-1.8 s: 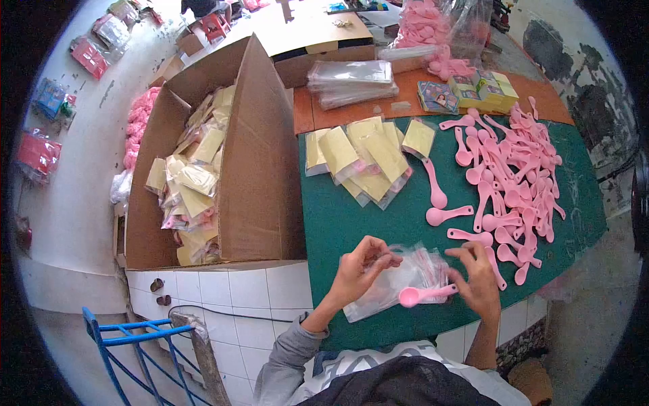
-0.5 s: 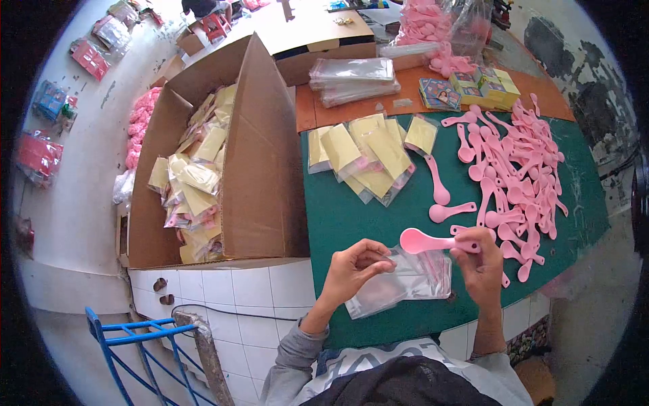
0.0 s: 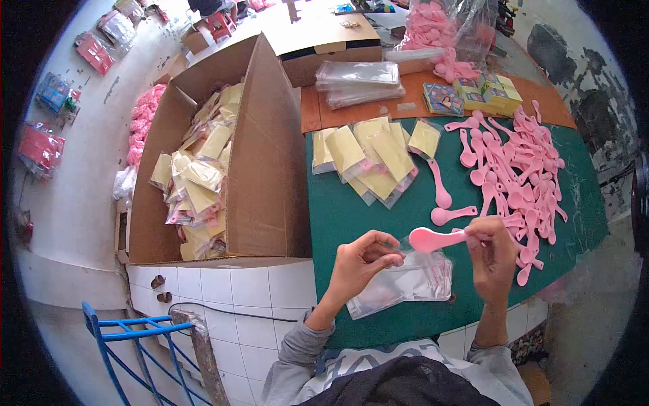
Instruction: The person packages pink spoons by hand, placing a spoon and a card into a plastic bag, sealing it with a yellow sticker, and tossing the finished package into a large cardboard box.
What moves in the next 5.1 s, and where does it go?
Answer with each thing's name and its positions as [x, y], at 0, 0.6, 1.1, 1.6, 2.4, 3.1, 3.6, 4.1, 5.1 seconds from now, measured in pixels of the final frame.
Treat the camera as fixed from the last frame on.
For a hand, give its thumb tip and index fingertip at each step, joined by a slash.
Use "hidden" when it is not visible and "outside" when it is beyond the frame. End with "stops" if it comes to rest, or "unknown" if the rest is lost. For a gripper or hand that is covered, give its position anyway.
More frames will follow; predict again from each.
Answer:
pink plastic spoon: [444, 240] [435, 238] [395, 251] [356, 262] [388, 262] hidden hidden [408, 280] [393, 268]
clear plastic bag: [408, 254] [424, 247] [387, 238] [348, 254] [396, 259] [400, 272] [405, 277] [404, 277] [376, 258]
yellow-backed picture card: hidden hidden hidden hidden [442, 252] [422, 269] [405, 278] [402, 270] [375, 246]
left hand: [398, 258]/[394, 244] [417, 246]/[420, 242] [376, 240]/[395, 237] [319, 242]/[350, 241] [391, 253]/[398, 252] [397, 263]/[402, 256] [407, 283]/[401, 247] [384, 279]/[381, 253] [372, 284]/[359, 253]
right hand: [464, 240]/[466, 232] [445, 238]/[456, 213] [455, 100]/[465, 104] [458, 103]/[467, 106] [470, 237]/[465, 228] [456, 258]/[447, 249] [433, 271]/[422, 265] [424, 279]/[432, 270] [409, 305]/[400, 275]

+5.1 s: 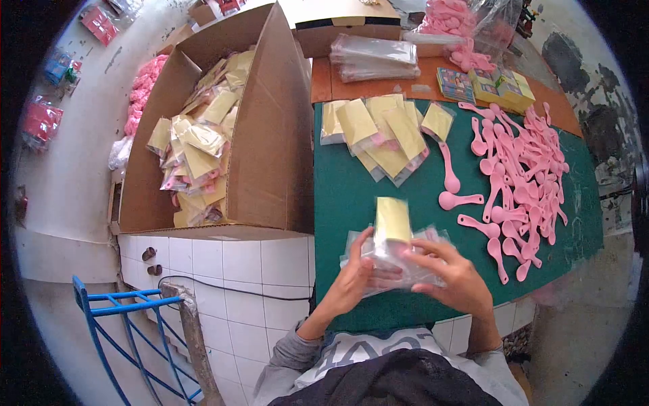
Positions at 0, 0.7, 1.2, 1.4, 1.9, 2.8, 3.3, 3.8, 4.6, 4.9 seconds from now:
pink plastic spoon: [402, 248] [393, 254] [388, 258] [394, 258] [405, 270] [405, 272] [404, 230] [400, 186] stops
clear plastic bag: [392, 233] [387, 240] [385, 241] [389, 240] [395, 246] [393, 245] [400, 157] stops
yellow-backed picture card: [392, 220] [388, 228] [386, 227] [387, 227] [394, 238] [393, 238] [401, 153] stops
pink plastic spoon: [459, 200] [459, 200] [459, 200] [459, 200] [459, 200] [459, 200] [458, 201] [454, 233] [454, 229] [449, 235]
clear plastic bag: hidden hidden hidden hidden hidden hidden hidden [414, 253] [414, 243] [418, 239]
left hand: [379, 263]/[365, 229] [366, 283]/[364, 246] [364, 278]/[383, 266] [369, 278]/[385, 275] [379, 288]/[379, 275] [383, 280]/[379, 264] [393, 201]/[392, 178] [409, 240]/[408, 230] stops
right hand: [416, 288]/[410, 255] [383, 295]/[388, 286] [539, 182]/[541, 171] [449, 251]/[455, 219] [415, 279]/[421, 268] [414, 264]/[410, 252] [475, 205]/[474, 192] [474, 230]/[479, 217] [483, 219]/[482, 200] [478, 220]/[476, 199]

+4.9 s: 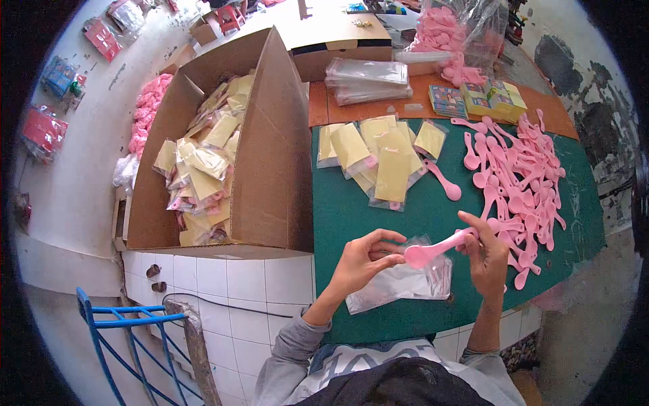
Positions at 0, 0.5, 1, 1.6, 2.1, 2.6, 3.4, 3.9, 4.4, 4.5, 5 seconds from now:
pink plastic spoon: [439, 249] [435, 251] [415, 255] [385, 258] hidden hidden [401, 269] hidden hidden hidden [397, 269]
clear plastic bag: [411, 254] [416, 252] [407, 247] [382, 255] [407, 240] [416, 254] [409, 261] [405, 243] [399, 250] [398, 251] [390, 251]
yellow-backed picture card: hidden hidden hidden hidden [436, 227] [432, 253] [414, 256] [404, 230] [399, 238] [398, 240] [393, 239]
left hand: [401, 259]/[400, 242] [407, 257]/[408, 241] [398, 251]/[409, 246] [375, 245]/[389, 246] [394, 234]/[400, 234] [413, 252]/[420, 239] [389, 276]/[381, 223] [389, 282]/[379, 246] [382, 295]/[378, 262] [383, 292]/[382, 263] [380, 282]/[381, 261]
right hand: [467, 233]/[465, 213] [458, 237]/[457, 217] [459, 134]/[450, 139] [462, 92]/[468, 89] [468, 221]/[462, 209] [459, 249]/[455, 237] [436, 261]/[444, 257] [420, 273]/[421, 254] [398, 302]/[401, 293] [399, 303]/[403, 294] [409, 301]/[414, 292]

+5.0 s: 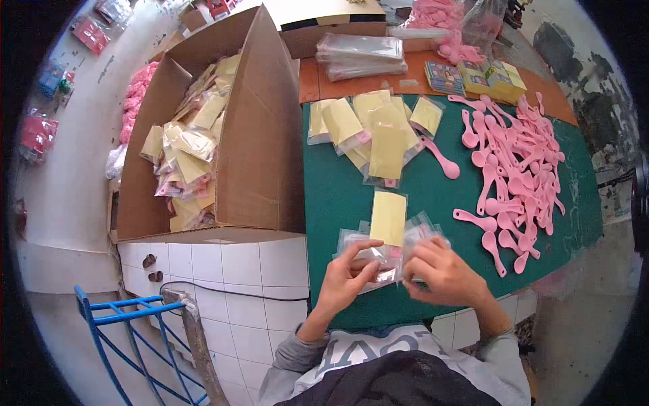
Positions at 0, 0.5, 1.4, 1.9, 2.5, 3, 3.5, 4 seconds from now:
pink plastic spoon: [393, 251] [396, 253] [401, 256] [409, 261] [405, 266] [403, 265] [413, 226] [409, 132]
clear plastic bag: [386, 231] [390, 235] [391, 238] [393, 240] [391, 242] [388, 241] [391, 193] [394, 110]
yellow-backed picture card: [388, 218] [390, 222] [388, 224] [392, 231] [390, 234] [388, 235] [390, 189] [393, 107]
left hand: [376, 264]/[377, 241] [382, 273]/[381, 241] [379, 275]/[390, 271] [380, 277]/[383, 265] [382, 273]/[377, 269] [376, 266]/[371, 259] [376, 229]/[381, 192] [409, 231]/[407, 219]
right hand: [407, 285]/[412, 275] [392, 289]/[395, 278] [427, 272]/[432, 241] [410, 273]/[415, 264] [409, 263]/[411, 263] [409, 258]/[416, 258] [425, 234]/[424, 209] [450, 162]/[446, 144]

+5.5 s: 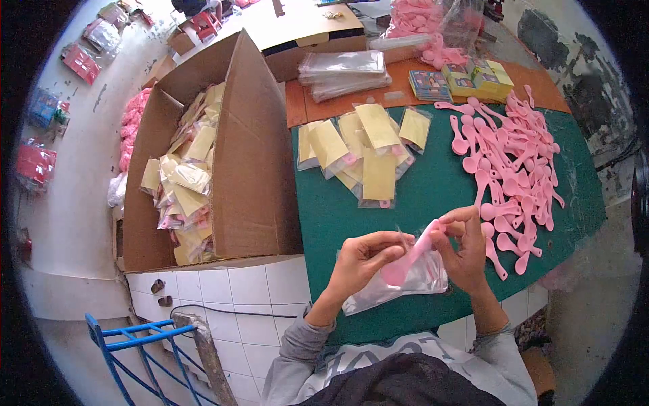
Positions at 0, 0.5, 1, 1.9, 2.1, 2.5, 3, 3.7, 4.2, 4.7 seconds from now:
pink plastic spoon: [414, 254] [399, 247] [371, 256] [380, 259] [385, 265] [381, 271] [363, 274] [388, 265] stops
clear plastic bag: [401, 259] [397, 249] [370, 252] [390, 245] [395, 254] [397, 259] [388, 266] [394, 257] [407, 225] [377, 253]
yellow-backed picture card: hidden hidden hidden [428, 234] [421, 246] [411, 254] [398, 263] [397, 252] [400, 221] [377, 241]
left hand: [401, 250]/[406, 235] [383, 246]/[396, 241] [355, 239]/[374, 242] [381, 233]/[389, 231] [391, 246]/[393, 240] [395, 248]/[396, 243] [405, 248]/[395, 229] [377, 267]/[378, 233] [371, 270]/[356, 234] [369, 303]/[359, 270]
right hand: [431, 233]/[446, 219] [449, 173]/[424, 168] [443, 78]/[451, 68] [445, 222]/[448, 215] [432, 239]/[436, 228] [419, 254]/[423, 242] [411, 256]/[399, 243] [418, 250]/[424, 243] [419, 254]/[425, 233] [386, 311]/[384, 300]

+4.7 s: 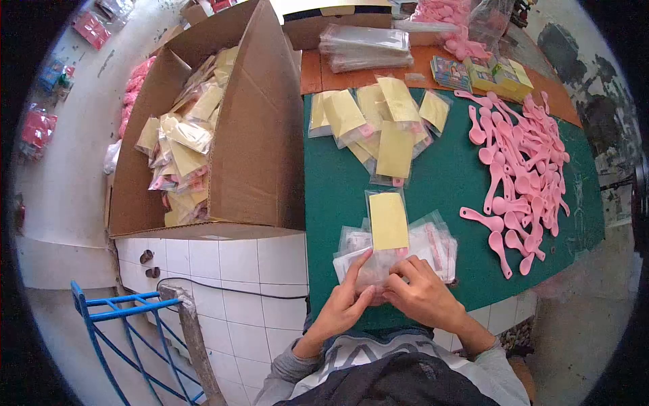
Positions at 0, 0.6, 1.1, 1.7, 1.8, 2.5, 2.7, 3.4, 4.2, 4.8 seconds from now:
pink plastic spoon: [401, 252] [396, 254] [392, 256] [399, 266] [399, 270] [400, 276] [398, 278] [423, 184] [437, 187] [437, 187]
clear plastic bag: [387, 233] [388, 236] [386, 237] [389, 248] [390, 251] [388, 249] [387, 249] [415, 151] [444, 164] [444, 164]
yellow-backed picture card: [388, 220] [388, 226] [386, 223] [390, 234] [390, 238] [388, 245] [387, 245] [413, 148] [445, 161] [445, 161]
pink plastic spoon: [483, 218] [483, 218] [483, 218] [483, 218] [483, 218] [483, 218] [483, 218] [475, 226] [466, 235] [451, 231]
left hand: [373, 287]/[365, 250] [379, 279]/[368, 235] [374, 277]/[384, 267] [370, 284]/[373, 271] [375, 285]/[375, 273] [375, 278]/[370, 271] [371, 275]/[367, 268] [400, 186]/[405, 153] [409, 242]/[412, 227] [412, 248]/[413, 231]
right hand: [391, 298]/[391, 285] [386, 297]/[391, 294] [547, 178]/[550, 163] [408, 279]/[410, 272] [409, 280]/[410, 272] [409, 268]/[416, 266] [408, 269]/[412, 266] [466, 223]/[460, 192] [484, 226]/[493, 210] [469, 220]/[478, 205]

